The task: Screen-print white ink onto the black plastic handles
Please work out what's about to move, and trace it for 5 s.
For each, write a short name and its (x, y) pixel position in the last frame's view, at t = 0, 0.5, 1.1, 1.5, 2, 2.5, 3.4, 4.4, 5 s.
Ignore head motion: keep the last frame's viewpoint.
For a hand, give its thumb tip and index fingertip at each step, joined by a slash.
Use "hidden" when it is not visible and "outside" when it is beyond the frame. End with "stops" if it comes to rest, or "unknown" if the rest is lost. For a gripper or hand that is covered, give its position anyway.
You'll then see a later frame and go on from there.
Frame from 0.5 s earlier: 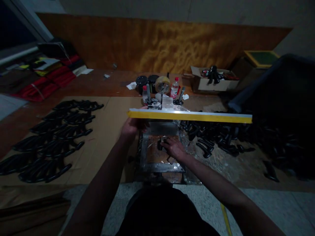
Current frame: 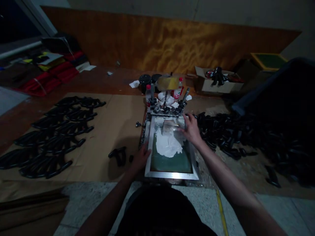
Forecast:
aluminium screen-printing frame: (170, 145) (171, 145) (175, 143) (176, 133) (179, 117) (179, 117) (170, 145) (179, 129) (177, 117)
small ink squeegee: (170, 127) (169, 146) (171, 104) (171, 104) (171, 104) (171, 104) (166, 139) (174, 108) (174, 108)
black plastic handle: hidden hidden hidden (166, 145) hidden hidden (114, 157) stops
black plastic handle: hidden hidden hidden hidden (197, 138) (168, 144) hidden (168, 147) (130, 155)
left hand: (151, 150)/(148, 142) (150, 149)/(149, 143) (144, 139)/(148, 137) unknown
right hand: (182, 127)/(184, 116) (173, 151)/(169, 151) (187, 117)/(186, 113) (175, 144)/(176, 143) (196, 147)/(193, 144) (175, 144)/(170, 141) (170, 143)/(168, 142) (191, 127)/(192, 130) (182, 146)/(181, 145)

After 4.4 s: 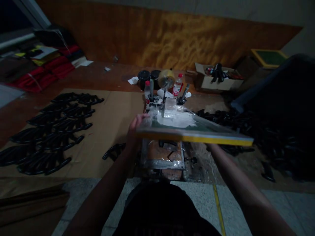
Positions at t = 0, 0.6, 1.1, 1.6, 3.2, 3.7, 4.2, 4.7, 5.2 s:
aluminium screen-printing frame: (178, 126) (177, 113) (177, 113) (179, 117) (176, 134) (181, 110) stops
black plastic handle: (167, 144) (129, 151) (107, 155) (104, 158) stops
black plastic handle: hidden hidden (199, 134) (166, 143) hidden (151, 149) (98, 166) stops
black plastic handle: hidden hidden hidden hidden hidden hidden (192, 130) (168, 140) (167, 142)
right hand: (191, 123)/(191, 127) (181, 143)/(180, 142) (201, 140)/(199, 134) (172, 146)/(167, 141) unknown

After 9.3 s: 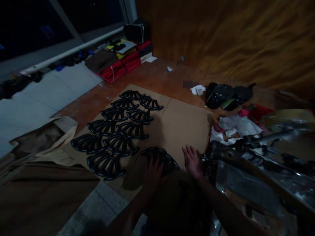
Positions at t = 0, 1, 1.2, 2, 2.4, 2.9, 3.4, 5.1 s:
aluminium screen-printing frame: (288, 190) (288, 190) (288, 190) (288, 190) (288, 190) (299, 213) (239, 209) (284, 194)
small ink squeegee: outside outside outside outside outside outside (306, 227) outside
black plastic handle: (172, 164) (179, 106) stops
black plastic handle: (166, 160) (175, 104) stops
black plastic handle: (160, 156) (171, 103) stops
black plastic handle: (154, 154) (167, 103) stops
black plastic handle: (147, 154) (162, 104) stops
black plastic handle: hidden hidden hidden outside outside (262, 235) hidden (229, 217)
left hand: (166, 174)/(164, 161) (177, 116)/(175, 109) unknown
right hand: (186, 155)/(183, 149) (187, 158)/(182, 149) (183, 155)/(181, 149) outside outside (259, 233)/(252, 220) (293, 217)/(296, 202) outside/(262, 232)

